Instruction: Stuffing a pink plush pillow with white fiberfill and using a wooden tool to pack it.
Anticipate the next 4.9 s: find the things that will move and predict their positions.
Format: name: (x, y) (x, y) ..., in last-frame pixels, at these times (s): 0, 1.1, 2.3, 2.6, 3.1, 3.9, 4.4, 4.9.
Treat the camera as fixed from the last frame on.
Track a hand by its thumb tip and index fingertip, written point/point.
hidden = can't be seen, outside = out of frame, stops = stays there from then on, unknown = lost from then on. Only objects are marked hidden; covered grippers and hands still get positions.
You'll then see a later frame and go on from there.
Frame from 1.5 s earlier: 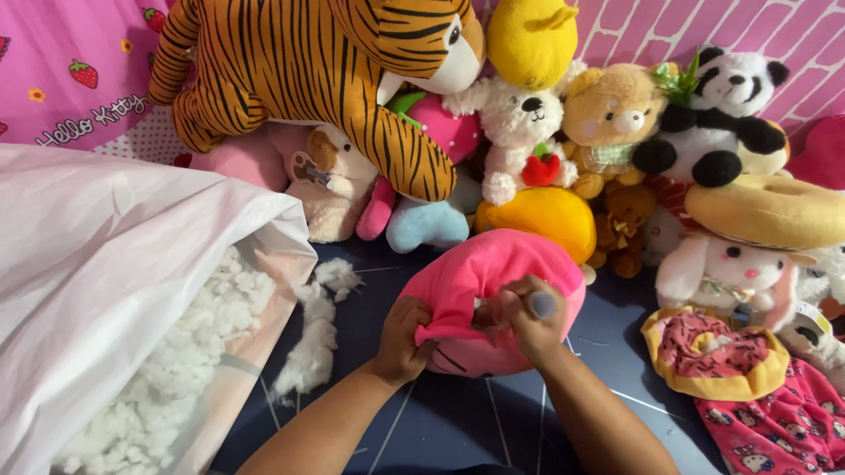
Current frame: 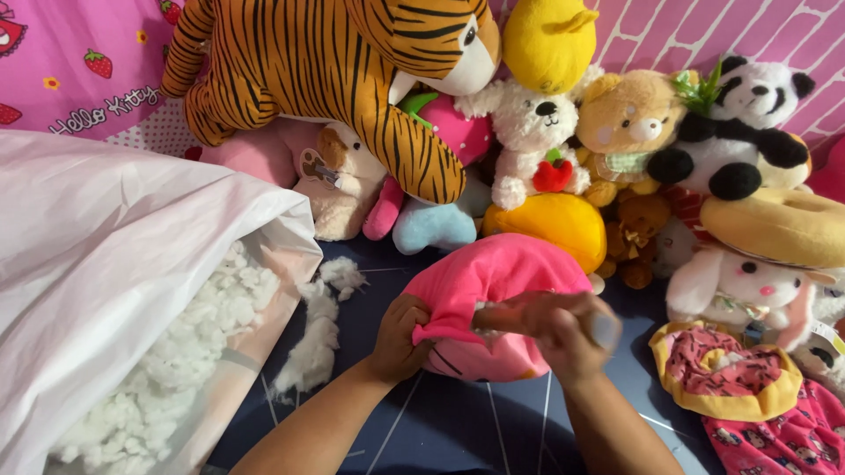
pink plush pillow: (494, 303) (490, 303) (489, 304) (491, 304) (490, 305) (490, 304) (491, 304) (475, 298)
wooden stuffing stick: (539, 321) (522, 306) (527, 302) (531, 313) (518, 310) (601, 362) (532, 328) (605, 315)
left hand: (439, 336)/(426, 332) (438, 335)/(427, 327) (438, 338)/(423, 332) (439, 338)/(424, 334) (438, 338)/(424, 333) (435, 339)/(421, 332) (427, 332)/(415, 324) (407, 312)/(391, 284)
right hand: (550, 309)/(551, 326) (525, 294)/(534, 299) (516, 275)/(522, 288) (535, 307)/(543, 319) (515, 288)/(521, 299) (671, 383)/(656, 391) (551, 321)/(555, 338) (523, 298)/(541, 270)

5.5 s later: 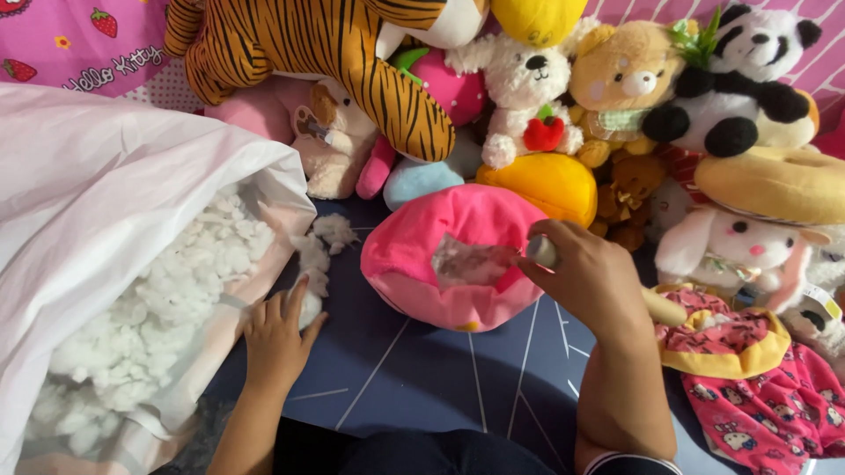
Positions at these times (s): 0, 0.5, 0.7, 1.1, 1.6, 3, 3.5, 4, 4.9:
wooden stuffing stick: (610, 282) (606, 288) (603, 292) (587, 292) (608, 312) (512, 268) (509, 261) (521, 290) (517, 297)
long clump of white fiberfill: (306, 303) (344, 312) (471, 291) (476, 267) (452, 256) hidden hidden hidden hidden
left hand: (328, 319)/(306, 283) (353, 338)/(330, 305) (449, 311)/(470, 289) (474, 288)/(475, 244) (440, 275)/(409, 221) (411, 279)/(418, 271) stops
right hand: (520, 264)/(537, 242) (519, 272)/(525, 248) (516, 276)/(520, 250) (510, 282)/(504, 250) (675, 364)/(687, 356) (507, 248)/(523, 258) (492, 242)/(504, 254) (488, 272)/(490, 275) (508, 304)/(526, 311)

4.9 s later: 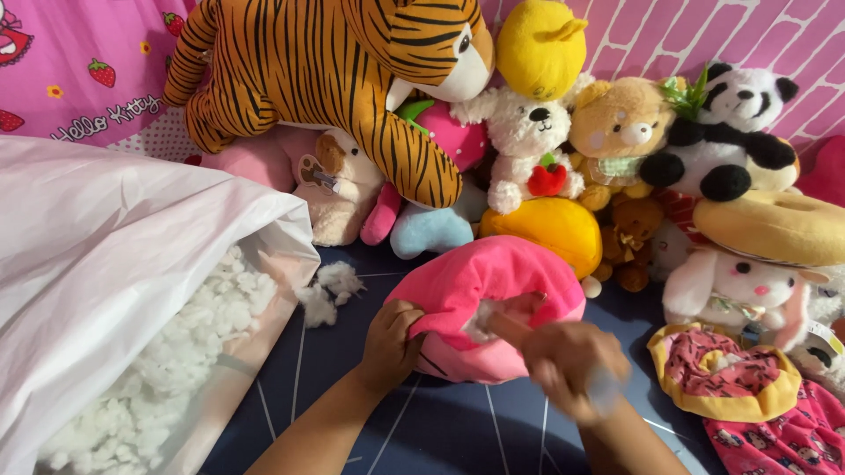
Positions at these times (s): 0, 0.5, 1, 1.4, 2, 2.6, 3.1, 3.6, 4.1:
wooden stuffing stick: (544, 352) outside (525, 466) (565, 358) (558, 372) (567, 370) (568, 366) (527, 357) (516, 335)
right hand: (536, 361)/(555, 368) (462, 376)/(488, 382) (477, 339)/(545, 353) (584, 324)/(586, 343) (579, 403)/(571, 390) (597, 399)/(597, 402) (613, 387)/(587, 398) (633, 421)/(632, 423) (541, 339)/(538, 344)

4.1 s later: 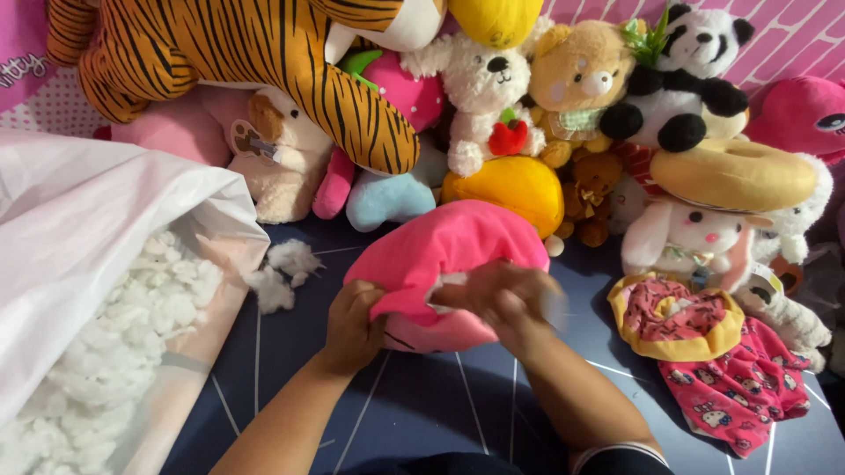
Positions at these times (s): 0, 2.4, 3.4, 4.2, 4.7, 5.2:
wooden stuffing stick: (491, 300) (541, 335) (489, 286) (561, 307) (544, 296) (522, 282)
right hand: (517, 302)/(514, 306) (564, 361)/(566, 364) (479, 271)/(481, 277) (561, 316)/(562, 319) (547, 296)/(546, 309) (545, 266)/(554, 281)

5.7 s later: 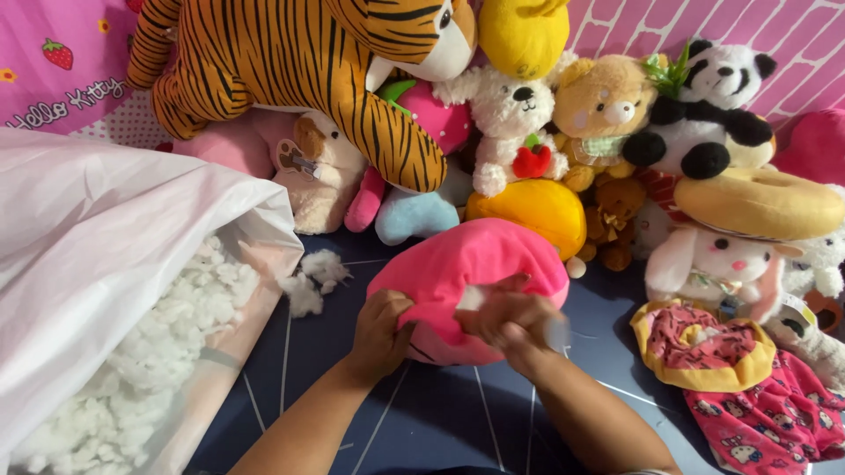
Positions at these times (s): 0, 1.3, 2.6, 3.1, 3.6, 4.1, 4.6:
wooden stuffing stick: (507, 326) (527, 331) (528, 282) (532, 276) (503, 295) (502, 305) (507, 316)
left hand: (418, 317)/(415, 309) (423, 322)/(424, 311) (421, 316)/(417, 316) (419, 317)/(418, 317) (414, 313)/(417, 314) (422, 316)/(421, 314) (433, 325)/(432, 318)
right hand: (508, 325)/(514, 331) (549, 339)/(554, 343) (512, 264)/(517, 272) (511, 260)/(520, 267) (494, 280)/(502, 287) (498, 301)/(501, 307) (506, 320)/(504, 324)

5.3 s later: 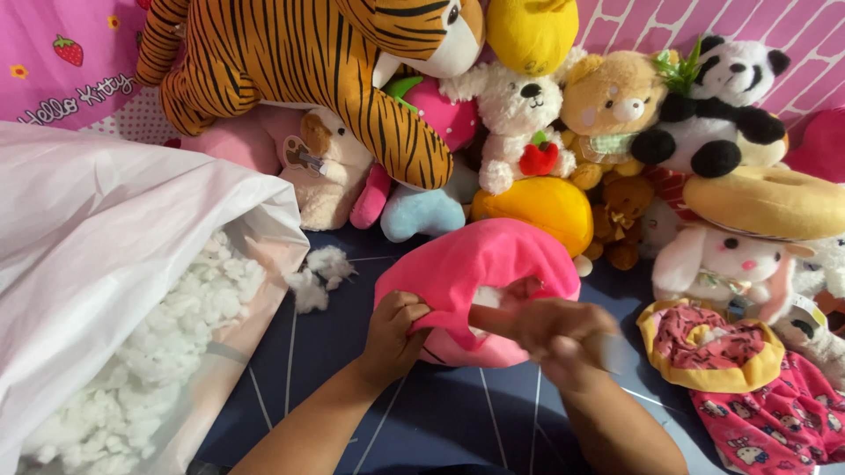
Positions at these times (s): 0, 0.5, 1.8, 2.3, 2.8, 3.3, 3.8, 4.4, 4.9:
wooden stuffing stick: (541, 334) (535, 316) (549, 316) (558, 317) (596, 345) (569, 326) (556, 312) (590, 319) (541, 343)
left hand: (432, 319)/(433, 312) (429, 318)/(429, 312) (425, 319)/(424, 314) (424, 323)/(425, 315) (423, 333)/(425, 317) (433, 327)/(433, 320) (429, 322)/(429, 317) (430, 326)/(431, 317) (434, 329)/(433, 319)
right hand: (540, 335)/(544, 340) (544, 312)/(539, 327) (581, 306)/(584, 313) (587, 329)/(598, 333) (648, 378)/(647, 381) (595, 338)/(600, 348) (561, 307)/(549, 324) (610, 330)/(610, 342) (556, 356)/(561, 361)

